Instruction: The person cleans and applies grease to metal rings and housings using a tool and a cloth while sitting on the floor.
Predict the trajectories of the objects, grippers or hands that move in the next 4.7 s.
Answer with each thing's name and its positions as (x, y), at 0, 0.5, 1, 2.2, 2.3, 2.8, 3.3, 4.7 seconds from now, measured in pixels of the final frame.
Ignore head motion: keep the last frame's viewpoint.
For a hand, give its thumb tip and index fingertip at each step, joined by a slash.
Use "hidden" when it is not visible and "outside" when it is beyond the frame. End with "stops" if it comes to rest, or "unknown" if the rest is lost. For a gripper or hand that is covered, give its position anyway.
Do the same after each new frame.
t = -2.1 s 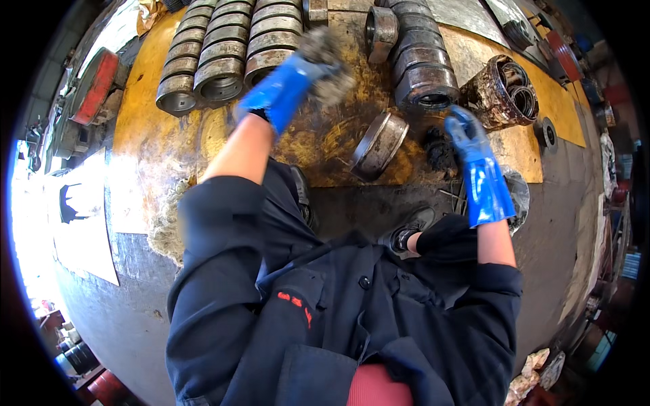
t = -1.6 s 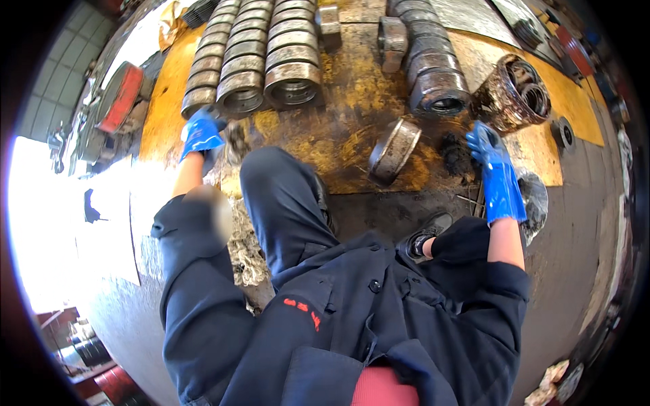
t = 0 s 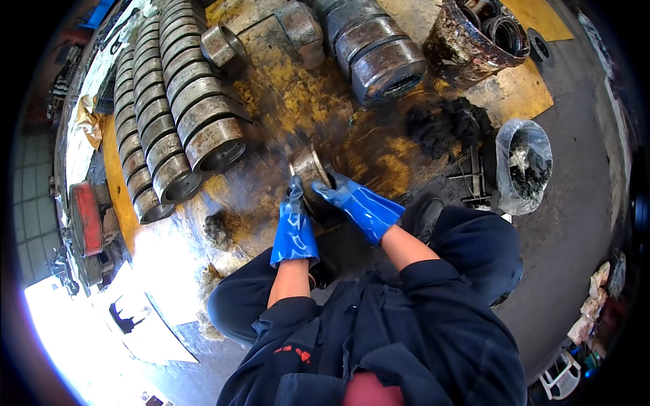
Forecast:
shiny metal housing: (311, 178) (308, 174) (258, 66) (249, 60) stops
greasy metal housing: (301, 33) (301, 33) (301, 33) (301, 32) (302, 31) (296, 38) (308, 100) (374, 137)
left hand: (298, 180)/(305, 176) (302, 193)/(292, 190) (224, 73)/(211, 70) (224, 124)/(211, 110) (224, 123)/(211, 108) (222, 126)/(212, 111) (224, 130)/(211, 113) (345, 147)/(341, 145)
right hand: (315, 185)/(316, 175) (313, 194)/(315, 191) (243, 76)/(246, 74) (293, 5)/(303, 9) (292, 8)/(303, 8) (283, 20)/(297, 13) (311, 90)/(330, 79) (395, 130)/(365, 127)

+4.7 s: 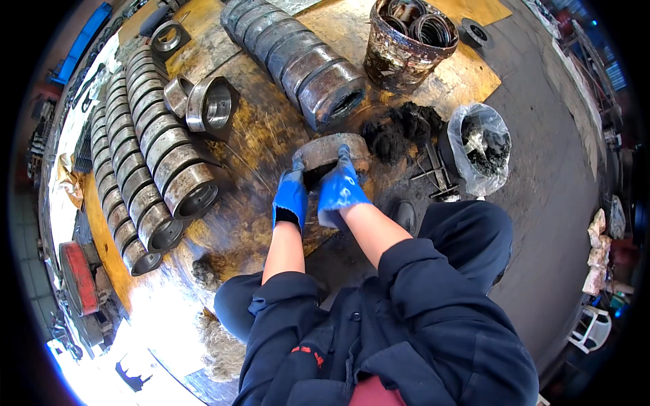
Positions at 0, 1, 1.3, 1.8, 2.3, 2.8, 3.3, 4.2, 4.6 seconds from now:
flat scraper blade and metal rod: (437, 167) (437, 167) (437, 167) (437, 167) (437, 167) (437, 167) (437, 167) (448, 143) (333, 138)
left hand: (306, 169)/(303, 169) (259, 149)/(261, 143) (253, 147)/(255, 142) (247, 163)/(248, 156) (248, 170)/(248, 163) (251, 173)/(250, 166) (252, 175)/(252, 170) (309, 142)/(301, 123) (313, 149)/(314, 151)
right hand: (346, 144)/(321, 148) (495, 194)/(490, 198) (459, 226)/(457, 227) (451, 196)/(456, 194) (449, 198)/(451, 194) (448, 184)/(454, 183) (447, 193)/(448, 194) (471, 160)/(468, 158) (416, 130)/(411, 125)

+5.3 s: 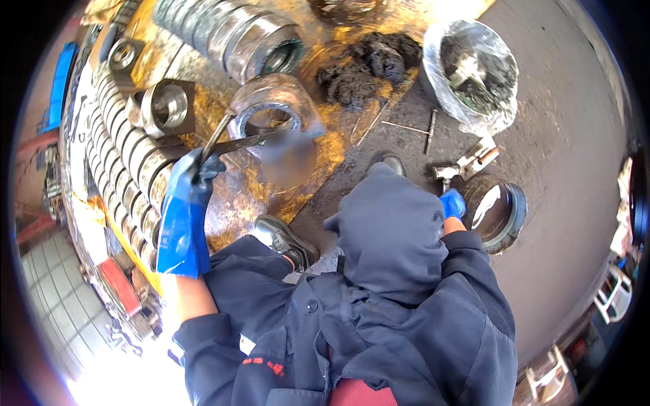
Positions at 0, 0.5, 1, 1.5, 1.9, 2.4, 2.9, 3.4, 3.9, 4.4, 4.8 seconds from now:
flat scraper blade and metal rod: (232, 142) (257, 119) (277, 120) (277, 126) (281, 128) (273, 136) (280, 128) (289, 144) (239, 122) (246, 128) (279, 152)
steel hammer: (446, 177) (472, 143) hidden (224, 168) (233, 150) (226, 170) (194, 154) (192, 95) (462, 172) hidden hidden
left hand: (201, 152)/(210, 156) (241, 143)/(237, 135) (259, 144)/(259, 131) (262, 150)/(263, 132) (259, 158)/(262, 139) (258, 163)/(260, 147) (261, 157)/(262, 143) (262, 164)/(261, 156) (213, 167)/(224, 166) (234, 166)/(239, 165) (269, 181)/(260, 169)
right hand: (445, 198)/(447, 201) (463, 169)/(468, 174) (247, 46)/(256, 36) (264, 181)/(283, 187) (262, 163)/(280, 172) (260, 189)/(271, 181) (242, 174)/(263, 176) (243, 107)/(285, 106) (453, 186)/(458, 197) (467, 155)/(477, 152) (283, 167)/(278, 144)

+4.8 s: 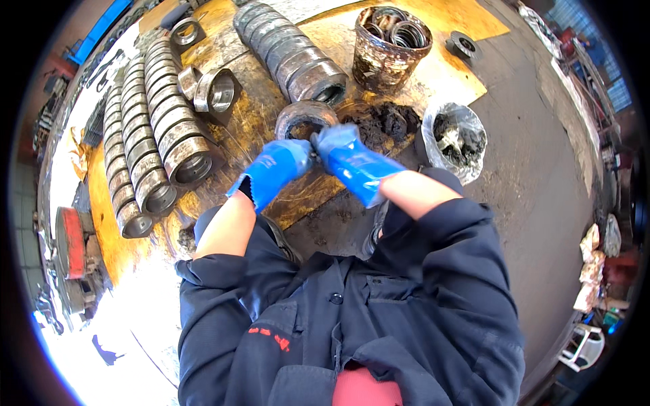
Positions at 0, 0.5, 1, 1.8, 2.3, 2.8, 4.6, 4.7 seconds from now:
flat scraper blade and metal rod: (313, 150) (343, 154) (349, 141) (335, 130) (300, 132) (318, 116) (335, 108) (359, 97)
left hand: (305, 163)/(298, 156) (294, 126)/(287, 121) (212, 82)/(222, 82) (217, 89)/(209, 87) (217, 88)/(207, 87) (220, 86)/(211, 83) (237, 91)/(231, 86) (231, 96)/(225, 92)
right hand: (319, 156)/(320, 140) (353, 158)/(350, 159) (367, 156)/(366, 153) (355, 139)/(355, 138) (313, 134)/(314, 128) (333, 117)/(330, 113) (364, 115)/(364, 116) (392, 91)/(389, 93)

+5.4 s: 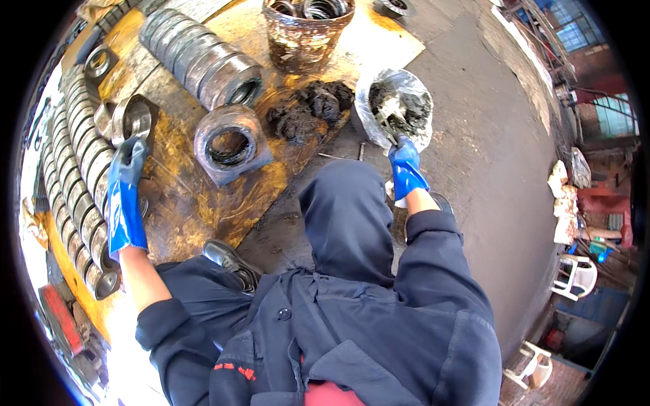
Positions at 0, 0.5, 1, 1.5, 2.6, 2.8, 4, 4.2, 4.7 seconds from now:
greasy metal housing: (232, 143) (232, 143) (232, 143) (232, 141) (246, 163) (244, 165) (237, 166) stops
flat scraper blade and metal rod: (394, 132) (401, 150) (274, 129) (264, 88) (265, 97) (264, 96) (268, 94) (285, 95) (290, 134)
dark greasy seal ring: hidden hidden hidden hidden (233, 138) (233, 138) (189, 117) (212, 137) (230, 157)
left hand: (137, 146)/(138, 141) (139, 141)/(134, 137) (140, 144)/(139, 139) (212, 145)/(193, 127) (215, 159)/(211, 144) (223, 164)/(211, 148) (172, 120)/(169, 124) (189, 149)/(191, 148) (217, 178)/(223, 180)
right hand: (394, 144)/(397, 136) (402, 160)/(397, 153) (299, 125)/(303, 122) (288, 90)/(288, 91) (288, 97)/(288, 103) (290, 97)/(291, 100) (289, 88)/(292, 93) (322, 87)/(318, 105) (319, 114)/(313, 128)

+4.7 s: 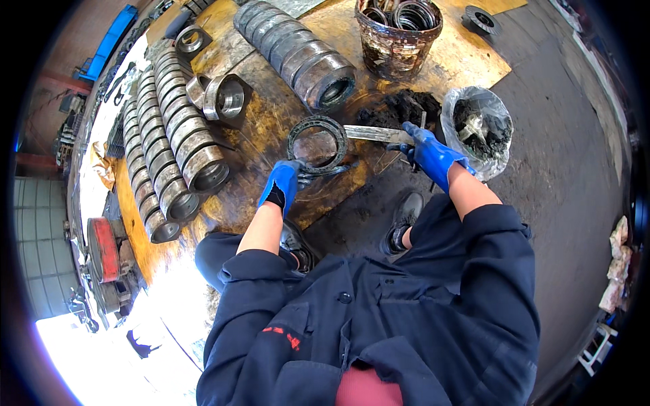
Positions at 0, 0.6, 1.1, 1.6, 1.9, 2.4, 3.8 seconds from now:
flat scraper blade and metal rod: (377, 134) (379, 126) (371, 124) (328, 129) (302, 136) (282, 137) (334, 161)
thin wire ring: hidden hidden (313, 135) (282, 148) (234, 132) (260, 105) (282, 131)
left hand: (302, 160)/(306, 163) (300, 149)/(291, 154) (317, 127)/(325, 127) (272, 145)/(271, 145) (222, 151)/(219, 150) (238, 123)/(244, 121) (265, 136)/(270, 135)
right hand: (405, 121)/(399, 133) (409, 115)/(404, 122) (407, 110)/(397, 121) (369, 115)/(364, 125) (350, 121)/(344, 128) (321, 130)/(320, 133) (363, 167)/(352, 156)

